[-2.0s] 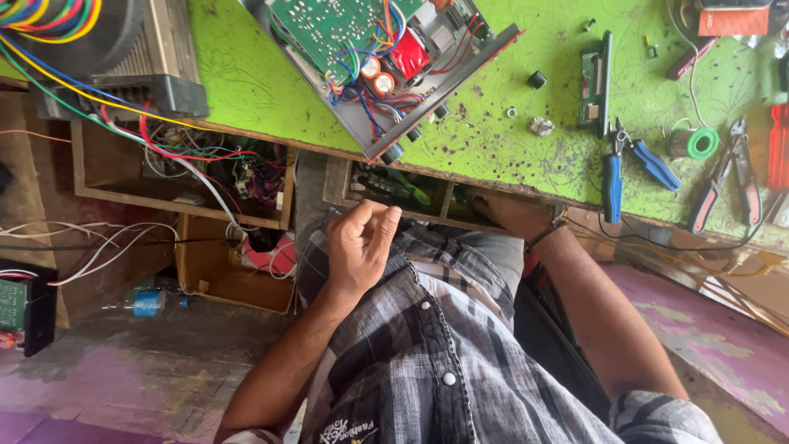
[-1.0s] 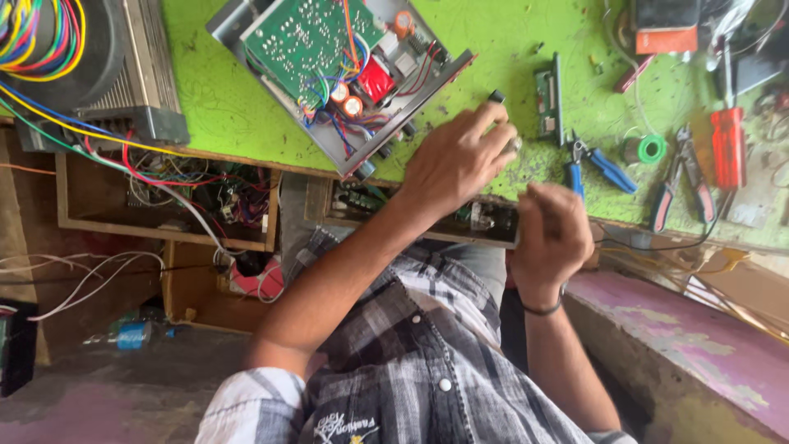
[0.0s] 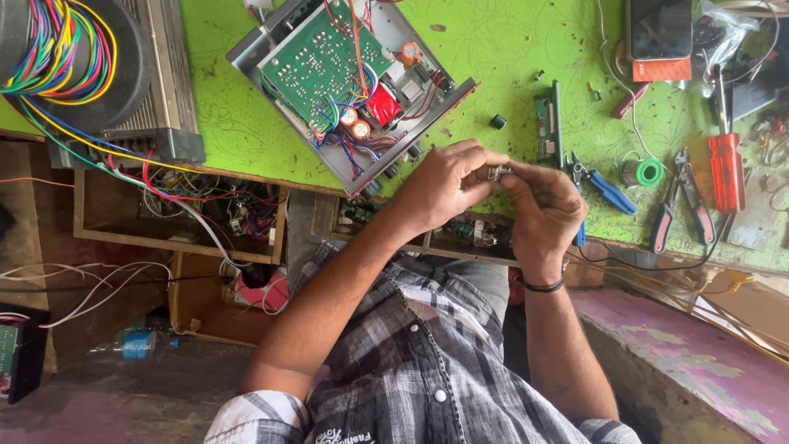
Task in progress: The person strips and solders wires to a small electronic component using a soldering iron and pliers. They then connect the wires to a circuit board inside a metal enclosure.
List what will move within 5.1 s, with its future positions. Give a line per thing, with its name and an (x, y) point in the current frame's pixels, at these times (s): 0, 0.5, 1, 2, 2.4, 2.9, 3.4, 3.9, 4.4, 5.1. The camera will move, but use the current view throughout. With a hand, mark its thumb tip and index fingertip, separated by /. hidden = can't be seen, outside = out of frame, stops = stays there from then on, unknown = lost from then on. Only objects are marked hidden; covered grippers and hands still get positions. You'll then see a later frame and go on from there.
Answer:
right hand: (508, 178)/(518, 167) (507, 185)/(514, 169) (503, 191)/(512, 178) (511, 178)/(509, 191) (522, 193)/(505, 187) (522, 192)/(509, 186) (522, 193)/(502, 188) (517, 182)/(512, 170) (527, 195)/(511, 179) (505, 180)/(505, 171)

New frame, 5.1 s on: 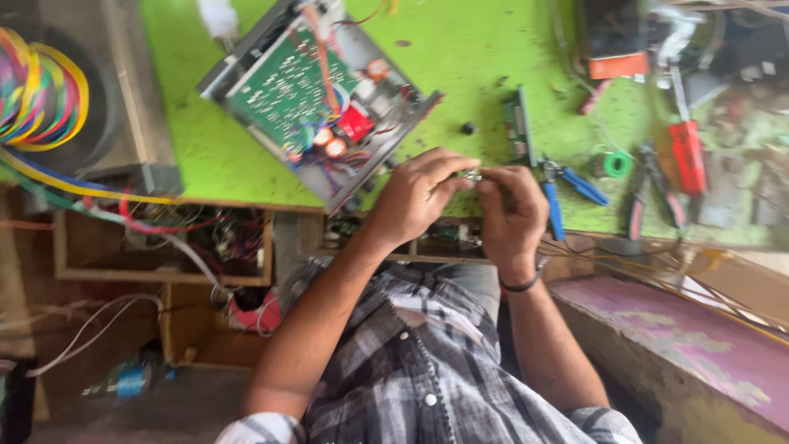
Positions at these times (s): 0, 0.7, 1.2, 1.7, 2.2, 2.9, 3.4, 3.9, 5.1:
green solder wire spool: (611, 164) (611, 164) (611, 164) (611, 164) (632, 174) (410, 280) (388, 280) (378, 283) (365, 280)
left hand: (468, 184)/(474, 161) (467, 169)/(472, 155) (469, 169)/(471, 157) (470, 179)/(472, 156) (466, 181)/(469, 151) (439, 280)/(428, 293) (417, 270)/(405, 284) (412, 263)/(408, 275) (384, 260)/(392, 279)
right hand: (483, 183)/(482, 175) (471, 181)/(476, 171) (472, 183)/(480, 176) (562, 167)/(573, 158) (624, 182)/(646, 162) (440, 296)/(428, 262) (442, 286)/(447, 280) (447, 284)/(443, 270) (604, 39)/outside

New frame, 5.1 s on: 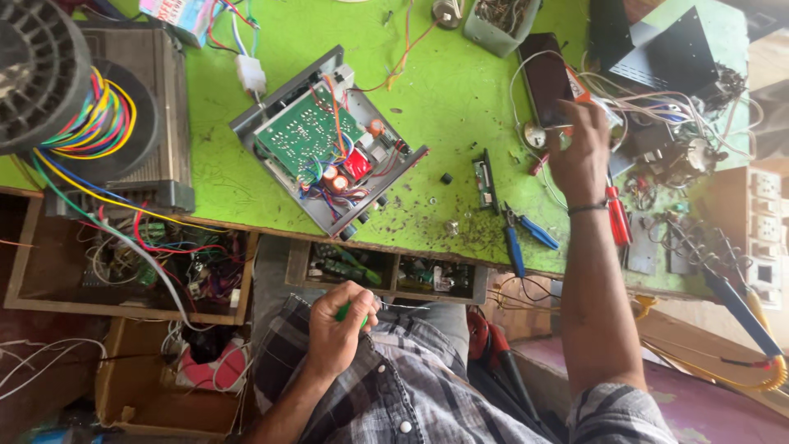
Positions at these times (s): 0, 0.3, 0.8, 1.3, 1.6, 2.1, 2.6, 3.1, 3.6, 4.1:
small metal potentiometer: (452, 227) (452, 227) (452, 227) (452, 227) (452, 227) (452, 227) (452, 227) (452, 227) (434, 259) (415, 292)
green solder wire spool: (348, 312) (361, 325) (356, 317) (373, 297) (379, 329) (368, 303) (370, 300) (361, 303) (361, 300) (372, 307)
round flux tin: (534, 134) (539, 135) (608, 154) (443, 328) (436, 345) (436, 281) (423, 291) (487, 256) (486, 248) (484, 239)
left hand: (366, 293)/(372, 312) (372, 296)/(387, 297) (358, 288)/(371, 286) (406, 303)/(408, 281) (407, 332)/(406, 319) (402, 295)/(395, 286) (404, 296)/(395, 294) (397, 299)/(391, 293) (393, 298)/(389, 294) (399, 304)/(392, 304)
right hand: (546, 125)/(553, 86) (528, 152)/(517, 105) (597, 156)/(600, 160) (431, 359)/(432, 301) (437, 378)/(420, 327) (426, 312)/(440, 260) (411, 322)/(427, 270) (460, 275)/(493, 241) (448, 244)/(444, 220) (421, 303)/(425, 292)

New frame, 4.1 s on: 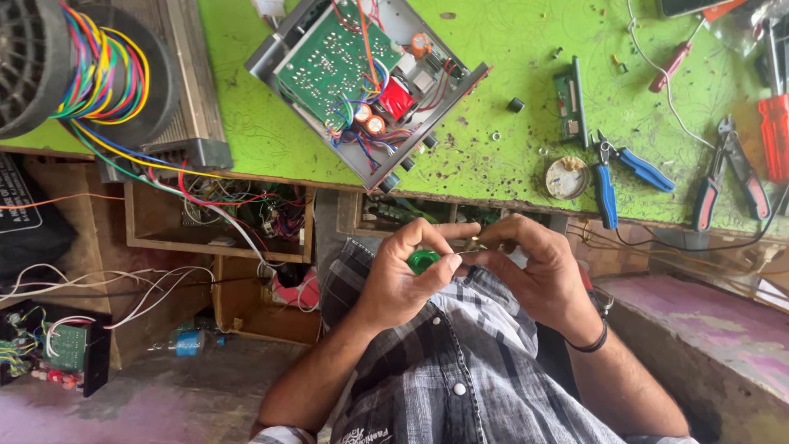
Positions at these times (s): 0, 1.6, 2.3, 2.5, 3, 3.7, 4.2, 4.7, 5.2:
blue-handled soldering iron: hidden hidden (633, 334) (626, 334) (614, 329) (619, 323) (602, 324) stops

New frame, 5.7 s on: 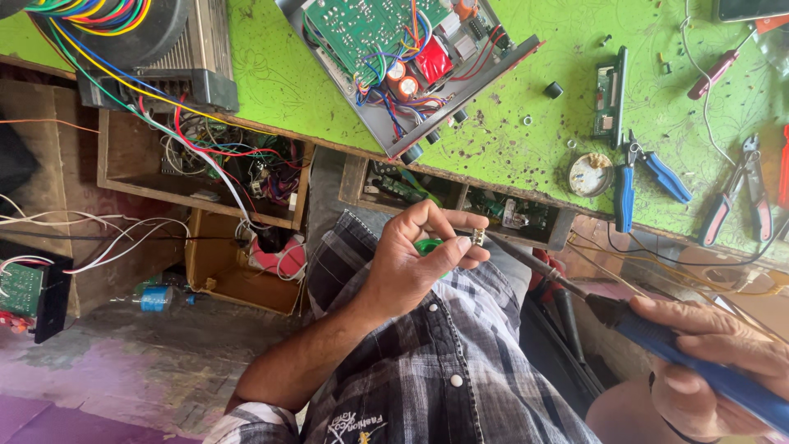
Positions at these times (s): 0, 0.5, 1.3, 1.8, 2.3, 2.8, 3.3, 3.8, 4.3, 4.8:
left hand: (463, 240)/(450, 243) (465, 243)/(456, 246) (465, 242)/(456, 245) (467, 244)/(457, 247) (468, 246)/(460, 249) (474, 252)/(462, 254) (468, 246)/(458, 249) stops
right hand: (696, 367)/(704, 342) (710, 348)/(716, 328) (696, 345)/(692, 324) (701, 346)/(701, 329) (689, 348)/(692, 325) (712, 351)/(717, 334) (697, 350)/(695, 332) (708, 357)/(709, 338) (689, 347)/(686, 326) (688, 352)/(685, 330)

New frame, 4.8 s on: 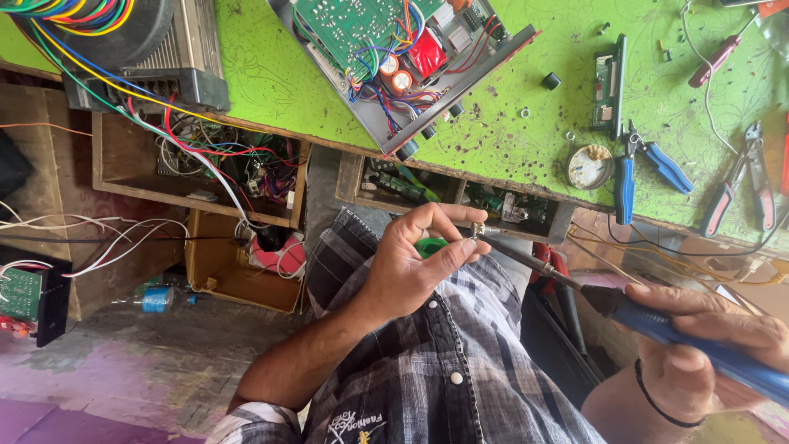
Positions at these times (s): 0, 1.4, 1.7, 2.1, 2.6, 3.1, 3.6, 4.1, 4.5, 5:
blue-handled soldering iron: (630, 313) (628, 312) (627, 312) (622, 309) (626, 315) (621, 317) (619, 314) (618, 315) (633, 313) (708, 250)
right hand: (691, 345)/(688, 322) (688, 340)/(694, 317) (689, 343)/(691, 319) (680, 336)/(687, 311) (696, 355)/(700, 322) (686, 348)/(684, 323) (675, 340)/(677, 318) (674, 345)/(679, 321) (699, 340)/(702, 324) (765, 275)/(748, 259)

